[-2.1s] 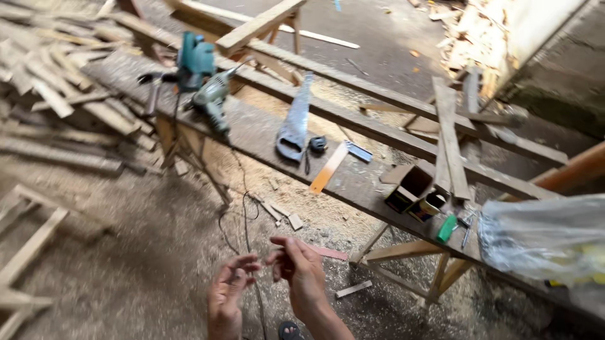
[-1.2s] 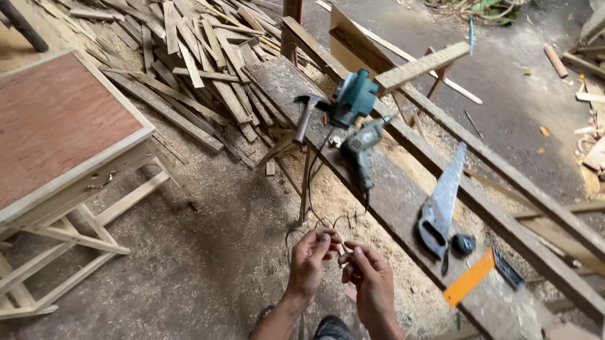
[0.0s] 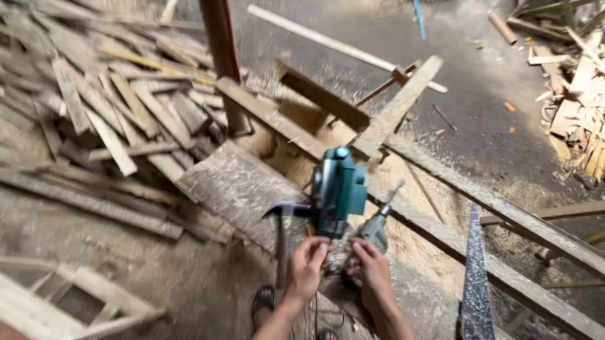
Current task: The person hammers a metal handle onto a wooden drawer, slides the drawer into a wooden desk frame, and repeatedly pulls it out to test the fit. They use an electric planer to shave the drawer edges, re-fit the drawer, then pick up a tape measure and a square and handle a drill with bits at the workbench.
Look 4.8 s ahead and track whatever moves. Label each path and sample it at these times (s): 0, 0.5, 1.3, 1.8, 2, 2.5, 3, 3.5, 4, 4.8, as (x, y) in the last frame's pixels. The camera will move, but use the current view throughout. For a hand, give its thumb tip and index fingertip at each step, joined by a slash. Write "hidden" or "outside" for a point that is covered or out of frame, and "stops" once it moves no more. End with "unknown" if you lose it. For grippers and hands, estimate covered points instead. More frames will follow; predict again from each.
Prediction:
claw hammer: (283, 234) (283, 234) (283, 234) (283, 234) (283, 234) (292, 228) (238, 261) outside outside outside
short orange pencil: (309, 230) (309, 230) (309, 230) (292, 228) (286, 227) (270, 224) (194, 274) outside outside outside
left hand: (322, 243)/(327, 240) (309, 211)/(310, 209) (296, 227)/(296, 220) (294, 238)/(294, 229) (299, 238)/(301, 226) (272, 231)/(271, 220) (210, 273)/(208, 261) outside outside outside
right hand: (355, 244)/(349, 240) (326, 205)/(322, 202) (333, 242)/(333, 238) (312, 232)/(313, 238) (308, 228)/(303, 238) (290, 266)/(306, 258) (249, 303)/(255, 292) outside outside outside

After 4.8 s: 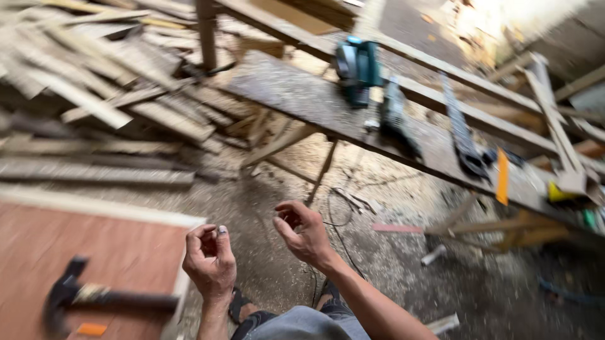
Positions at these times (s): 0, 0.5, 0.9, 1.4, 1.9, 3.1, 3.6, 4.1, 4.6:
left hand: (221, 228)/(213, 229) (369, 175)/(365, 169) (395, 159)/(388, 156) (359, 162)/(346, 155) (363, 136)/(361, 131) (311, 121)/(301, 117) (382, 131)/(383, 127) (459, 174)/(452, 172) (517, 191)/(507, 188)
right hand: (277, 220)/(277, 212) (401, 169)/(403, 163) (403, 165)/(408, 151) (396, 169)/(405, 153) (395, 167)/(402, 156) (369, 144)/(367, 140) (393, 137)/(390, 135) (485, 179)/(480, 180) (603, 204)/(604, 202)

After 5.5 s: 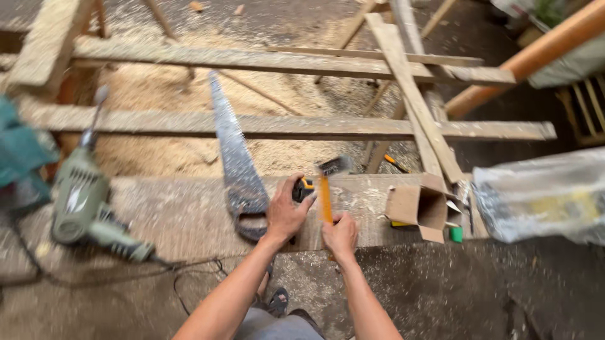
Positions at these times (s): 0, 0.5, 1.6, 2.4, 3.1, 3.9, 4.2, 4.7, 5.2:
black and yellow tape measure: (302, 189) (217, 276) outside outside outside hidden hidden hidden hidden
orange try square with black stock: (327, 194) (266, 236) outside outside outside hidden hidden hidden hidden
black power cord: hidden hidden hidden hidden hidden (145, 293) (178, 246) (202, 226) (193, 247)
left hand: (308, 194)/(301, 176) (195, 263)/(228, 252) outside outside outside (113, 337)/(125, 311) (170, 256)/(165, 244) (199, 234)/(190, 223) (186, 263)/(176, 252)
right hand: (327, 223)/(336, 221) (284, 246)/(282, 248) outside outside outside outside/(165, 333) (220, 328)/(220, 312) (228, 332)/(232, 317) outside

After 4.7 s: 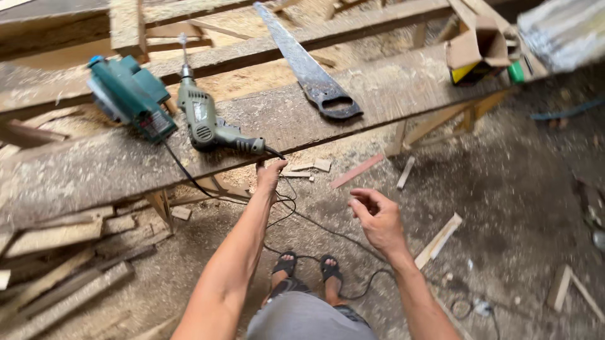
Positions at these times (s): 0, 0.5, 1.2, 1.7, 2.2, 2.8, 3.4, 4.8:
teal electric planer: (131, 97) (131, 97) (134, 81) (133, 93) (234, 49) (261, 78) (259, 83) (259, 83)
grey-green electric drill: (201, 118) (201, 118) (201, 118) (221, 117) (197, 110) stops
black power cord: (283, 161) (278, 185) hidden hidden hidden (285, 210) (285, 210) (288, 252)
left hand: (286, 162)/(272, 160) (280, 193)/(267, 188) (169, 95)/(138, 98) (141, 90)/(118, 72) (238, 45)/(224, 26) (271, 73)/(244, 62) (368, 157)/(369, 162) (277, 231)/(279, 228)
right hand: (353, 202)/(351, 193) (350, 232)/(348, 223) (244, 168)/(246, 144) (252, 157)/(248, 129) (266, 175)/(268, 177) (423, 240)/(414, 255) (414, 175)/(415, 182) (319, 254)/(322, 251)

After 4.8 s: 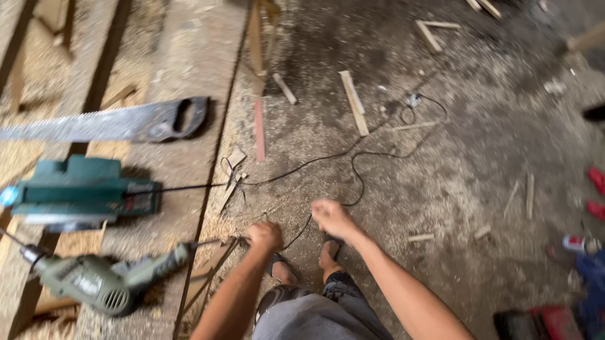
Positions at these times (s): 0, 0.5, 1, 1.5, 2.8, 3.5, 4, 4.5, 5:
grey-green electric drill: (95, 283) (95, 283) (95, 283) (95, 283) (95, 283) (95, 283) (95, 283) (95, 283) (116, 277)
metal drill chuck key: hidden hidden hidden hidden hidden hidden (211, 7) (179, 153) (125, 216)
black power cord: (295, 236) (312, 224) (344, 182) (385, 160) hidden hidden hidden hidden hidden
left hand: (272, 240)/(270, 237) (314, 231)/(312, 231) (361, 164)/(365, 169) (416, 162)/(411, 162) outside outside (168, 3)/outside (118, 182)/(106, 175) (71, 250)/(44, 262)
right hand: (312, 213)/(311, 209) (334, 197)/(332, 202) (385, 166)/(378, 168) (428, 142)/(410, 143) outside outside outside (158, 148)/(142, 139) (96, 213)/(97, 210)

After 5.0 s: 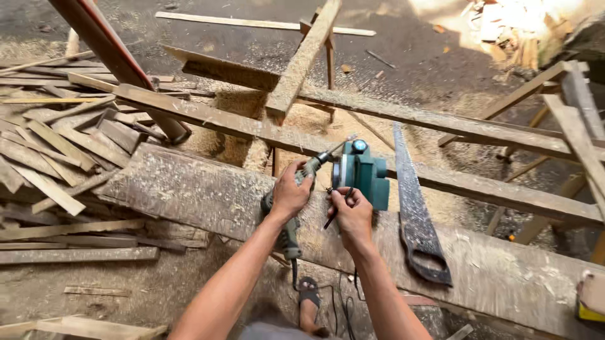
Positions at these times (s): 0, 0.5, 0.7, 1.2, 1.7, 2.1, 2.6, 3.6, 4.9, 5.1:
grey-green electric drill: (286, 203) (303, 213) (299, 216) (297, 217) (293, 218) (284, 225) (294, 218) (297, 220) (289, 217) (290, 213)
metal drill chuck key: (331, 210) (334, 198) (330, 181) (321, 160) (318, 164) (319, 169) (321, 175) (326, 164) (313, 167) (320, 174)
left hand: (310, 176)/(304, 161) (334, 170)/(326, 167) (314, 163)/(311, 162) (302, 163)/(305, 155) (302, 163)/(307, 159) (293, 160)/(303, 161) (303, 160)/(312, 153) (307, 163)/(316, 162) (311, 158)/(309, 161) (313, 157)/(312, 159)
right hand: (336, 192)/(338, 191) (342, 183)/(341, 183) (335, 169)/(334, 170) (319, 158)/(318, 160) (318, 160)/(318, 165) (296, 170)/(295, 164) (325, 161)/(327, 170) (338, 154)/(326, 161) (324, 154)/(319, 167) (324, 158)/(329, 170)

